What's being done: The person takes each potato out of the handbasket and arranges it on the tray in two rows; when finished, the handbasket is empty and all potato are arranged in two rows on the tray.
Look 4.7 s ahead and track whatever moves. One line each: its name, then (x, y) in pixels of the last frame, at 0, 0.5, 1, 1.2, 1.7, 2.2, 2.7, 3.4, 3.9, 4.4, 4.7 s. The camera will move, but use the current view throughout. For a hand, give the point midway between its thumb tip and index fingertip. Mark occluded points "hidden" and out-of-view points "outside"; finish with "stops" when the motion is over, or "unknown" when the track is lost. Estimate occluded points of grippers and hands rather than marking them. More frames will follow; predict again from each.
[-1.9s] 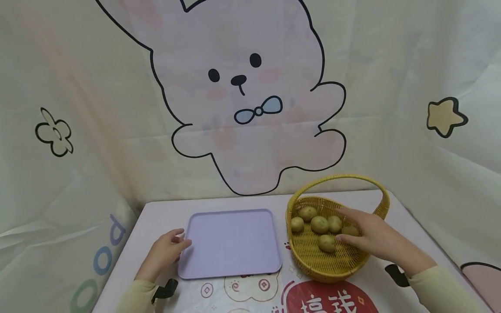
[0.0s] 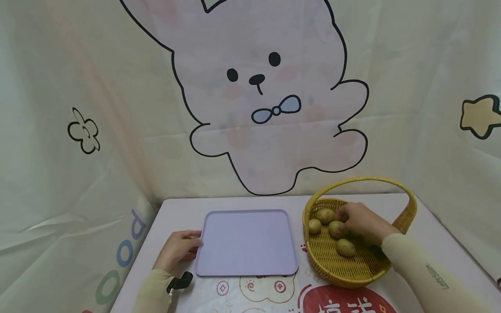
small yellow potato: (337, 229) (335, 228) (303, 253) (275, 253) (232, 229) (223, 228) stops
right hand: (341, 230) (339, 229) (308, 252) (279, 252) (236, 227) (227, 226) (228, 226) (239, 226) (292, 257) (338, 227) (336, 214)

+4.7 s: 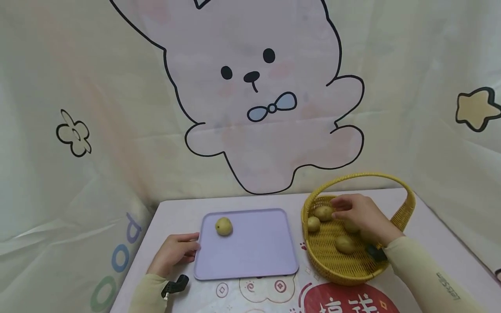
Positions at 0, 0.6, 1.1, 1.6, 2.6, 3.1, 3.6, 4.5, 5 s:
small yellow potato: (323, 213) (324, 214) (324, 214) (323, 213) (327, 237) (263, 241) (249, 228) stops
right hand: (335, 211) (334, 211) (334, 215) (330, 215) (335, 240) (270, 243) (256, 230) stops

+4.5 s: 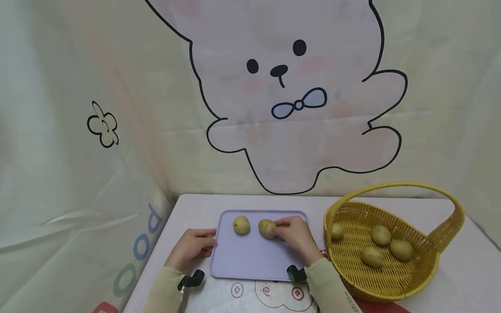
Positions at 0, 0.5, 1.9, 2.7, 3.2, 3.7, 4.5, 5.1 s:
small yellow potato: (337, 230) (337, 230) (337, 230) (337, 230) (338, 232) (338, 232) (352, 230) (315, 256)
right hand: (274, 229) (273, 230) (347, 263) (352, 228) (343, 234) (339, 236) (356, 230) (319, 255)

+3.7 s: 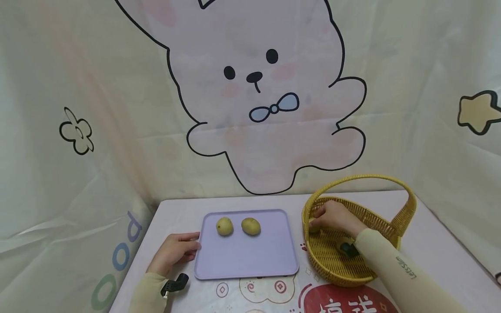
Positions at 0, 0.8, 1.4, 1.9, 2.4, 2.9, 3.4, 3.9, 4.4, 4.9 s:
small yellow potato: (315, 225) (326, 221) (293, 247) (264, 230) (269, 226) stops
right hand: (316, 229) (329, 222) (297, 246) (268, 229) (272, 224) (272, 225) (273, 227) (275, 232) (315, 259) (354, 237)

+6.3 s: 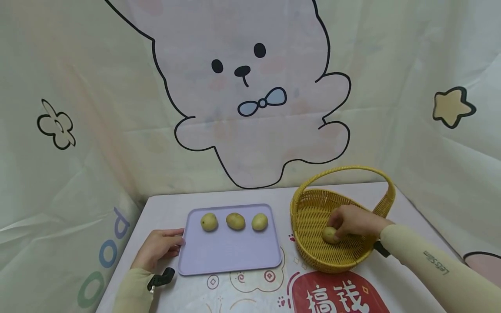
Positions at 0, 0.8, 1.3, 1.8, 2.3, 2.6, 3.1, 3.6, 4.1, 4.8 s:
small yellow potato: (332, 235) (320, 227) (279, 241) (229, 245) (207, 253) (204, 256) (205, 254) (207, 251) (207, 245) (207, 245)
right hand: (335, 236) (325, 230) (283, 241) (232, 244) (209, 254) (206, 257) (207, 255) (212, 248) (216, 245) (239, 261)

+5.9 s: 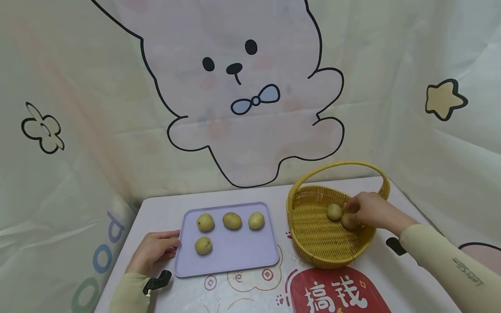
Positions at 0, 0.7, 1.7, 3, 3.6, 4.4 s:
small yellow potato: (351, 221) (349, 221) (347, 225) (320, 230) (260, 238) (231, 245)
right hand: (352, 218) (356, 224) (356, 229) (323, 232) (263, 241) (232, 246)

